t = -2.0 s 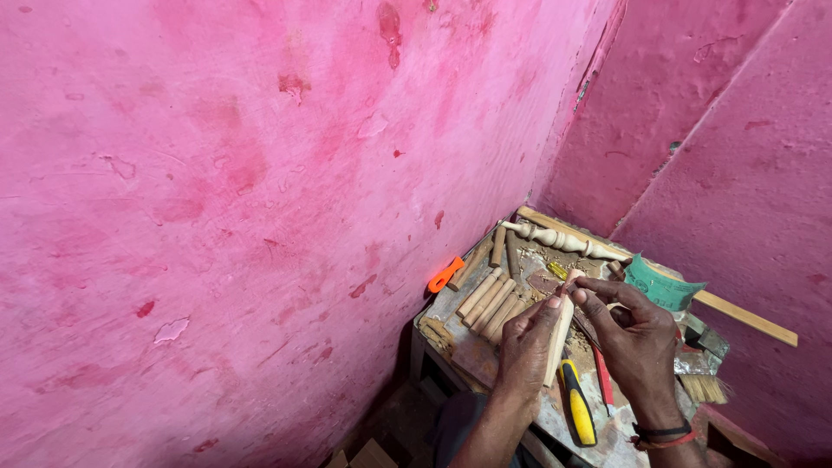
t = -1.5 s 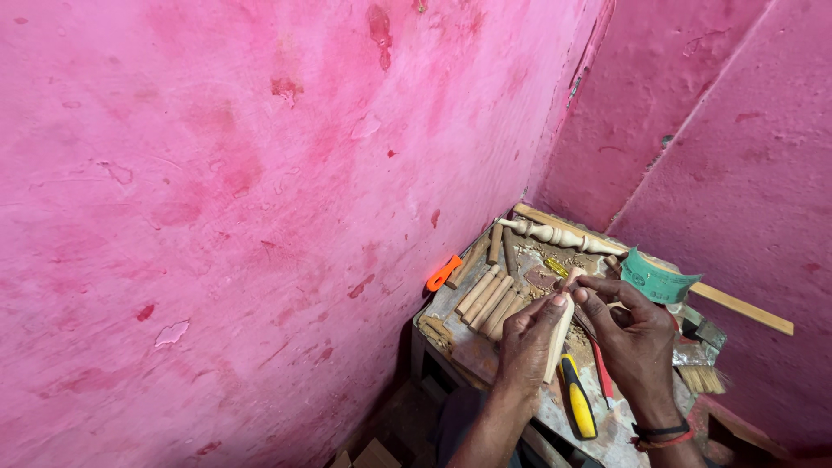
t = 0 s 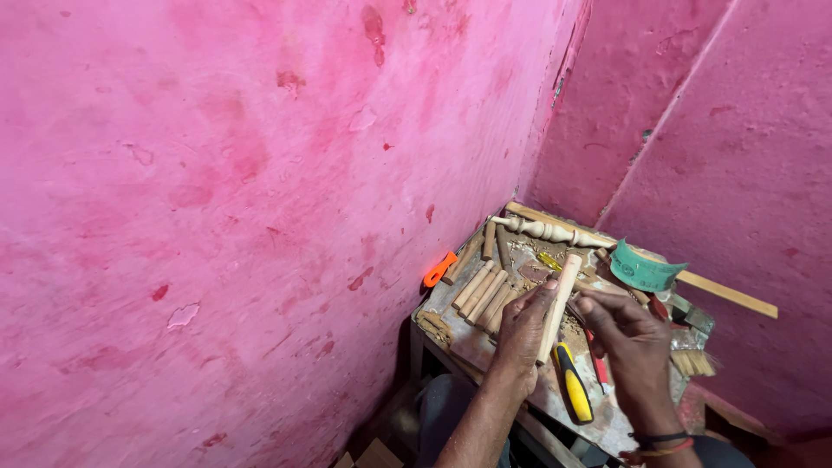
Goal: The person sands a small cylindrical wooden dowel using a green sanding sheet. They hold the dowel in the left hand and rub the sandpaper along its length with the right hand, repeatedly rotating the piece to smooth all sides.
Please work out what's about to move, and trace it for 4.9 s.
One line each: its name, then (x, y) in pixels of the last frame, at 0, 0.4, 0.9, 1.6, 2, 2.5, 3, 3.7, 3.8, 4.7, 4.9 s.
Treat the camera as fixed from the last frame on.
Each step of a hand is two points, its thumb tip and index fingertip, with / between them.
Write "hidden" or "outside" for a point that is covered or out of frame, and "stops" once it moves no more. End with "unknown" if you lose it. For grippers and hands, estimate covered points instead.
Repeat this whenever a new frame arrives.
pale wooden dowel: (556, 309) (559, 309) (563, 313) (598, 300) (598, 284) (602, 276) (603, 273) (606, 277) (607, 278) (610, 295) (610, 294)
small scrap of sandpaper: (573, 300) (571, 297) (575, 299) (610, 289) (610, 267) (619, 241) (613, 260) (614, 260) (614, 261) (624, 268) (618, 271)
left hand: (553, 284)/(568, 296) (555, 283)/(570, 293) (559, 286)/(573, 299) (594, 279)/(605, 288) (598, 262)/(606, 273) (606, 253)/(607, 255) (608, 251)/(612, 253) (605, 255)/(612, 256) (606, 255)/(612, 259) (610, 273)/(617, 278) (609, 274)/(616, 280)
right hand: (587, 307)/(586, 297) (576, 310)/(576, 295) (579, 311)/(579, 295) (613, 298)/(613, 285) (616, 272)/(615, 262) (626, 247)/(626, 237) (617, 269)/(617, 258) (622, 270)/(621, 257) (621, 271)/(620, 257) (629, 280)/(628, 271) (627, 283)/(629, 274)

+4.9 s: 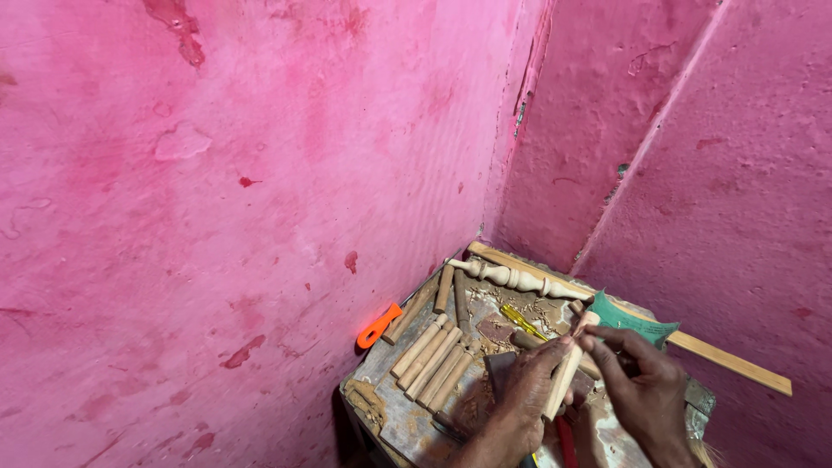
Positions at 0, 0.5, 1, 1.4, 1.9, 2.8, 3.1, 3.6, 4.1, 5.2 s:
small scrap of sandpaper: (581, 333) (578, 333) (589, 327) (589, 327) (587, 328) (575, 350) (584, 328) (566, 352) (590, 320) (579, 323)
right hand: (591, 349)/(594, 336) (590, 347)/(588, 334) (596, 340)/(600, 325) (596, 341)/(599, 324) (596, 343)/(598, 326) (589, 358)/(586, 348) (589, 343)/(590, 335) (579, 358)/(579, 348) (596, 341)/(595, 331) (583, 349)/(583, 335)

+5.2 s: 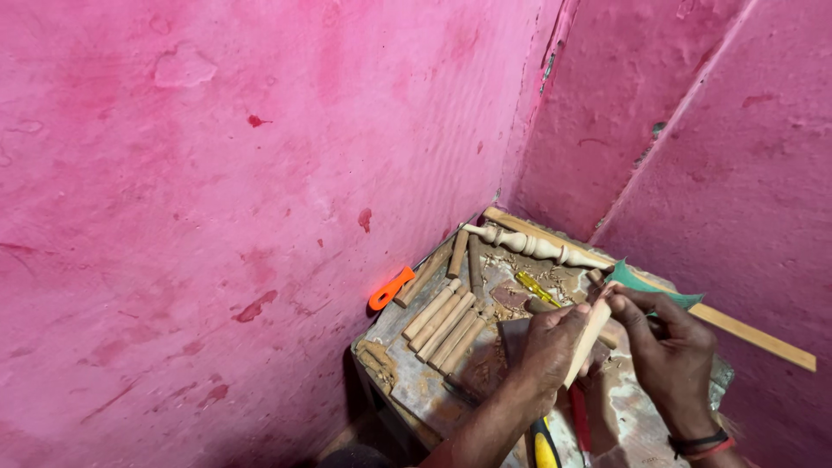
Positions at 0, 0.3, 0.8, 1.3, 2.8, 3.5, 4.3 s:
small scrap of sandpaper: (611, 292) (596, 314) (599, 307) (595, 311) (604, 303) (604, 304) (590, 310)
right hand: (614, 319)/(613, 305) (603, 328)/(600, 321) (611, 325)/(610, 309) (606, 325)/(606, 311) (615, 319)/(617, 302) (615, 318)/(615, 302) (602, 324)/(602, 308)

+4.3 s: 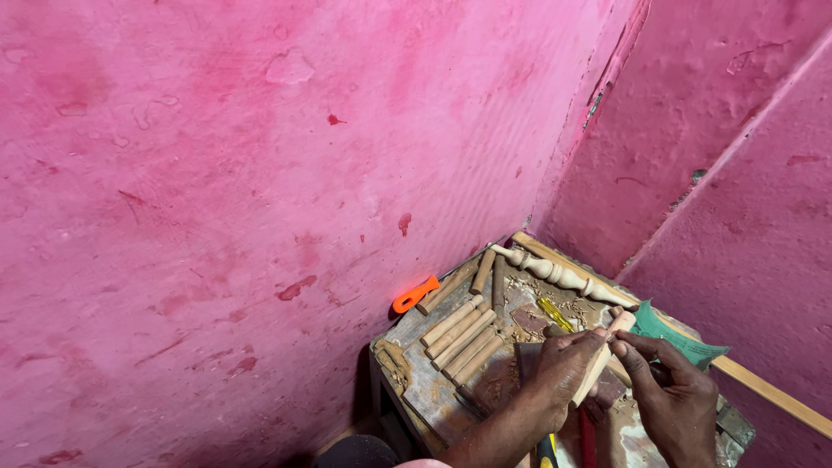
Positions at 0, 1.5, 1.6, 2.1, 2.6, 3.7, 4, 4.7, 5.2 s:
small scrap of sandpaper: (611, 338) (611, 339) (615, 337) (617, 341) (613, 351) (615, 345) (605, 352) (629, 334) (630, 331)
right hand: (622, 353)/(624, 338) (622, 355)/(624, 337) (623, 355)/(624, 342) (624, 358)/(625, 343) (631, 352)/(632, 344) (628, 353)/(629, 348) (621, 352)/(619, 341) (639, 348)/(640, 335) (638, 347)/(641, 332)

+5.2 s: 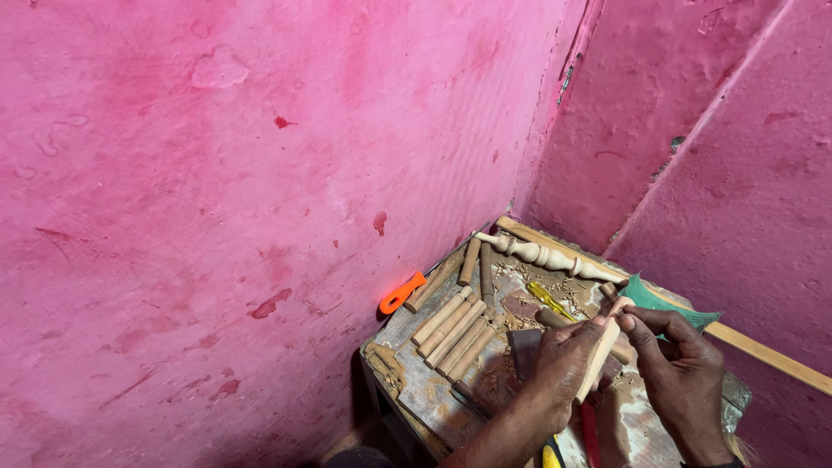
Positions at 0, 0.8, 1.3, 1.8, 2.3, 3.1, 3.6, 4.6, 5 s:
small scrap of sandpaper: (619, 312) (619, 321) (611, 326) (628, 306) (596, 340) (610, 327) (628, 306) (618, 309) (618, 306)
right hand: (628, 327)/(629, 312) (631, 329)/(631, 326) (621, 338)/(624, 330) (632, 325)/(636, 319) (613, 340)/(613, 334) (617, 340)/(617, 332) (633, 325)/(635, 317) (623, 329)/(623, 321) (626, 332)/(624, 318)

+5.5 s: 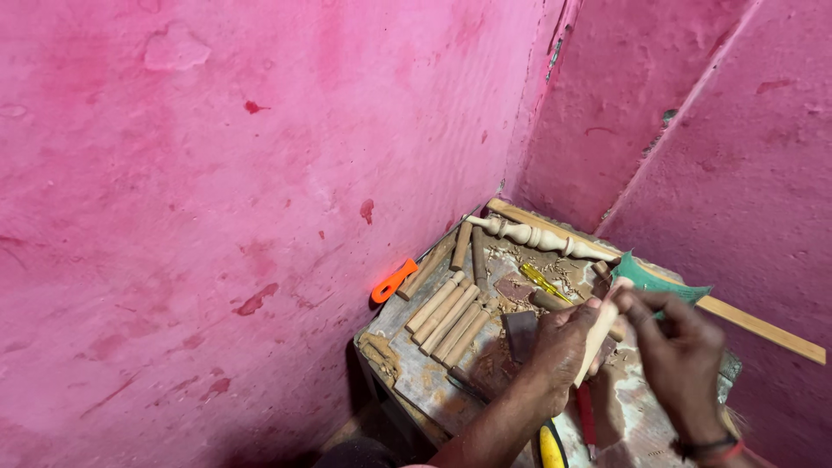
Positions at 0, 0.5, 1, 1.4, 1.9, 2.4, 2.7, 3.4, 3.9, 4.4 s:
small scrap of sandpaper: (618, 292) (594, 320) (619, 281) (614, 282) (606, 307) (596, 325) (592, 327) (617, 299) (588, 329) (621, 285)
left hand: (595, 299)/(613, 323) (586, 294)/(614, 307) (595, 293)/(613, 318) (593, 292)/(612, 318) (591, 295)/(609, 317) (587, 297)/(607, 310) (584, 294)/(602, 314) (593, 295)/(609, 315) (586, 291)/(603, 309) (594, 296)/(611, 309)
right hand: (626, 305)/(628, 299) (613, 320)/(613, 309) (625, 306)/(625, 297) (624, 307)/(622, 295) (624, 311)/(619, 306) (611, 323)/(609, 318) (610, 327)/(607, 318) (623, 309)/(621, 306) (605, 326)/(602, 320) (628, 309)/(628, 300)

